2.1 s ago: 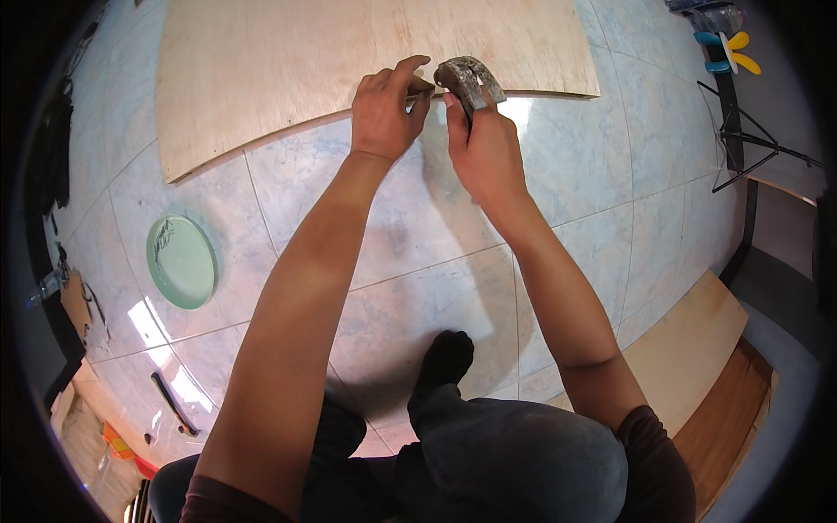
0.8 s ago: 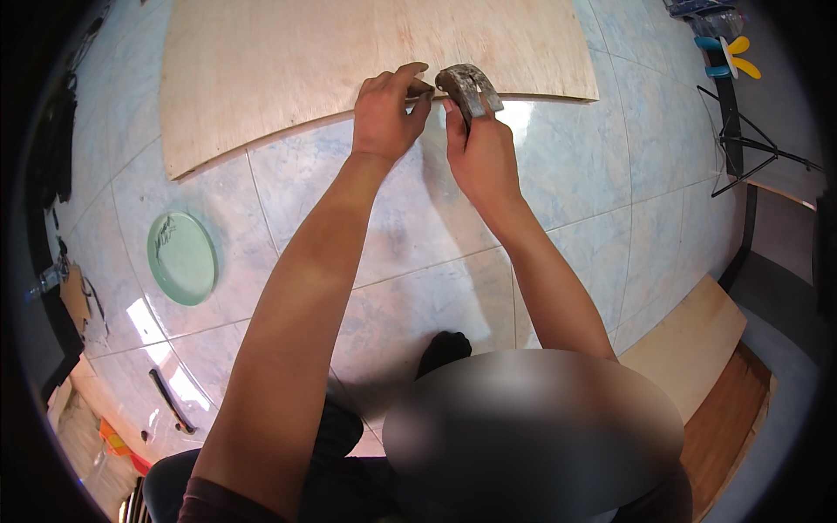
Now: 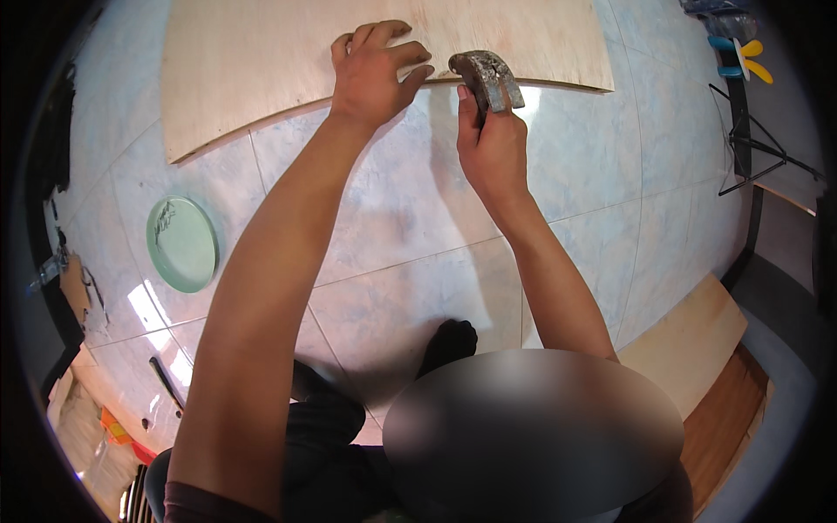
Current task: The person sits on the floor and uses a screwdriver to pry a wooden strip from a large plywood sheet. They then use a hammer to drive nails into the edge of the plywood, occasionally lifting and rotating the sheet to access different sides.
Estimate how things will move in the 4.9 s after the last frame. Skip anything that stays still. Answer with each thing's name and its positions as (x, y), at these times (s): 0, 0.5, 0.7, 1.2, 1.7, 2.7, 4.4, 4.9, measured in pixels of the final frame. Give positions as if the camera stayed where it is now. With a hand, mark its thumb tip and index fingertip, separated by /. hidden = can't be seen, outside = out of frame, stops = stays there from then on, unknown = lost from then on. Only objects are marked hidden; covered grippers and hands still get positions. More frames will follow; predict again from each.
claw hammer with dark handle: (485, 92) (478, 92) (500, 88) (485, 88) (487, 87) (475, 91) (505, 89) (509, 85)
right hand: (462, 94)/(468, 101) (459, 92)/(463, 97) (474, 84)/(475, 87) (460, 89)/(464, 96) (467, 88)/(472, 93) (457, 93)/(464, 100) (487, 68)/(489, 97) (498, 66)/(495, 95)

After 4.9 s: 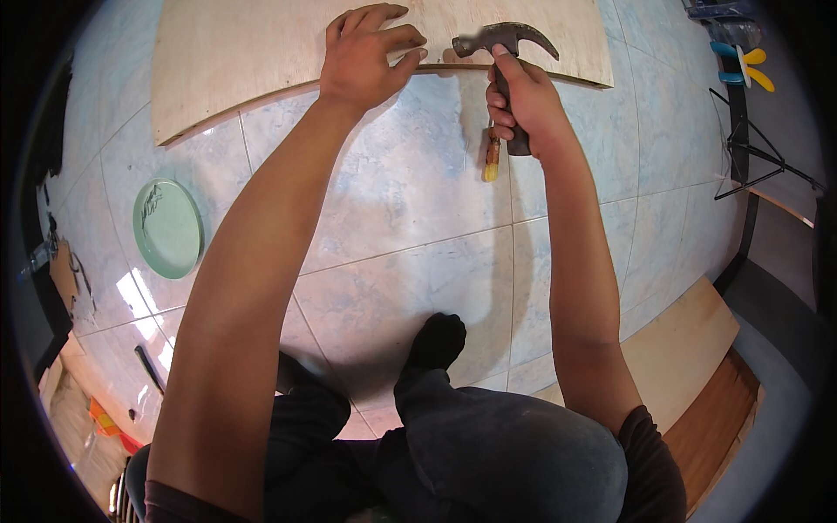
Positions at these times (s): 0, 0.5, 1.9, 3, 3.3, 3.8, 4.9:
claw hammer with dark handle: (506, 73) (477, 63) (491, 66) (480, 66) (524, 108) (504, 161) (491, 176)
large wood-framed plywood panel: (366, 31) (370, 33) (366, 31) (366, 30) (377, 29) (396, 20) outside
left hand: (419, 53)/(417, 44) (421, 53)/(421, 42) (415, 55)/(418, 34) (419, 63)/(419, 40) (428, 70)/(417, 24) (413, 70)/(412, 24) (369, 90)/(396, 40)
right hand: (496, 53)/(492, 83) (458, 67)/(473, 81) (463, 65)/(470, 81) (460, 70)/(468, 83) (505, 106)/(497, 112) (488, 165)/(484, 158) (474, 180)/(475, 181)

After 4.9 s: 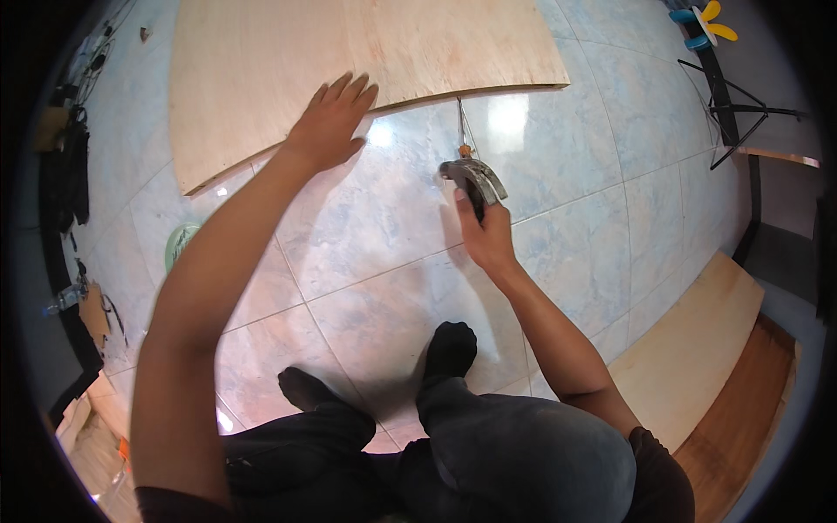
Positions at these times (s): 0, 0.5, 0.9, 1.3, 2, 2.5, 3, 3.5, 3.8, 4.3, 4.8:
claw hammer with dark handle: (475, 190) (552, 170) (559, 184) (551, 179) (560, 198) stops
large wood-framed plywood panel: (373, 50) (373, 50) (373, 50) (373, 50) (351, 29) (356, 5) outside hidden hidden hidden outside
left hand: (359, 132)/(373, 87) (187, 221)/(180, 171) (178, 208)/(161, 167) (185, 202)/(158, 173) (208, 146)/(201, 167) (203, 146)/(206, 171) (37, 258)/(65, 227) unknown
right hand: (459, 195)/(462, 197) (547, 176)/(562, 176) (552, 185)/(565, 190) (544, 157)/(574, 147) (550, 63)/(566, 85) (562, 71)/(577, 90) (708, 81)/(679, 77) unknown

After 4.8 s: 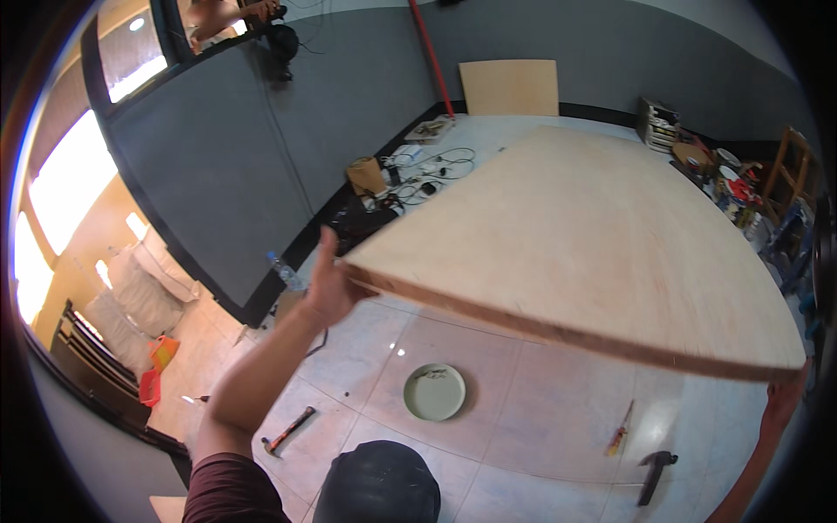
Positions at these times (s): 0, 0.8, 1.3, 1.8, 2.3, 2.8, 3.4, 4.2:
large wood-framed plywood panel: (582, 229) (607, 275) (599, 298) (617, 259) (617, 259) (617, 259) (607, 332) (630, 304)
left hand: (324, 226)/(385, 250) (492, 370)/(480, 371) (496, 383)/(477, 378) (470, 252)/(459, 240) (404, 454)/(384, 437) (585, 505)/(547, 514) (509, 395)/(457, 369) (523, 395)/(474, 377)

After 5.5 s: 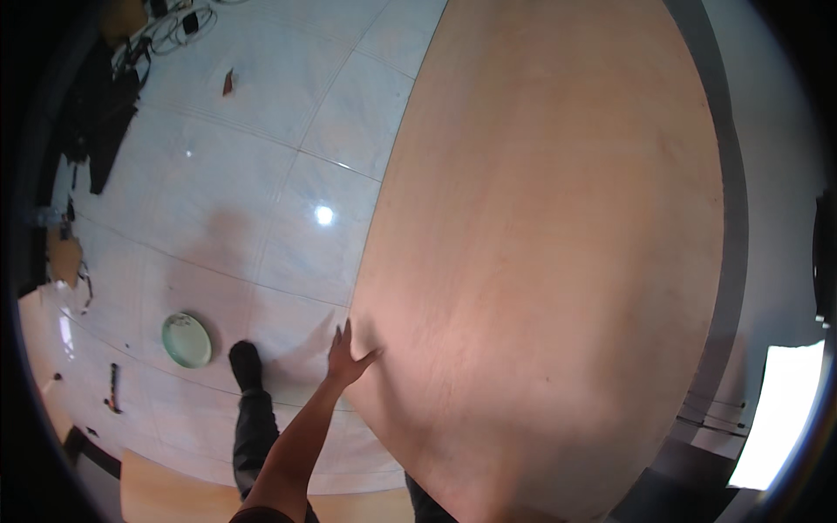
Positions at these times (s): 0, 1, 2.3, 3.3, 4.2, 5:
large wood-framed plywood panel: (543, 248) (486, 209) (351, 147) (433, 187) (453, 210) (432, 189)
left hand: (380, 347)/(351, 319) (544, 503)/(592, 424) outside/(130, 253) outside/(577, 472) outside/(591, 445) (556, 392)/(552, 197)
right hand: outside/(579, 509) (378, 492)/(339, 500) (312, 453)/(276, 433) (311, 475)/(271, 478) (353, 472)/(323, 459) (385, 419)/(358, 401)

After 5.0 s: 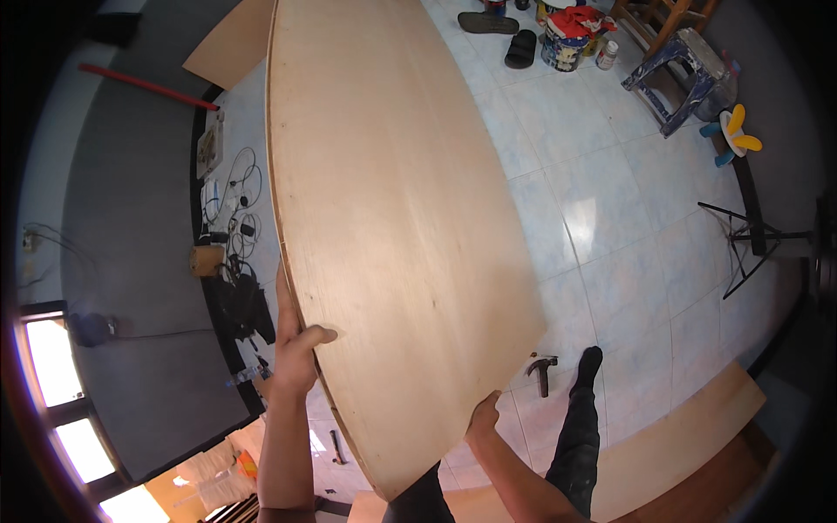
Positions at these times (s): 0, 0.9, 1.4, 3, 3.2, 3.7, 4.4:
large wood-framed plywood panel: (399, 216) (450, 253) (469, 261) (445, 242) stops
left hand: (330, 344)/(295, 254) (373, 307)/(358, 289) (370, 302)/(365, 289) (404, 455)/(401, 450) (390, 457)/(390, 453) (434, 515)/(431, 511) (427, 485)/(423, 483)
right hand: (495, 389)/(472, 382) (528, 366)/(511, 352) (513, 366)/(504, 350) (497, 386)/(507, 386) (494, 387)/(502, 385) (478, 451)/(485, 447) (505, 445)/(513, 442)

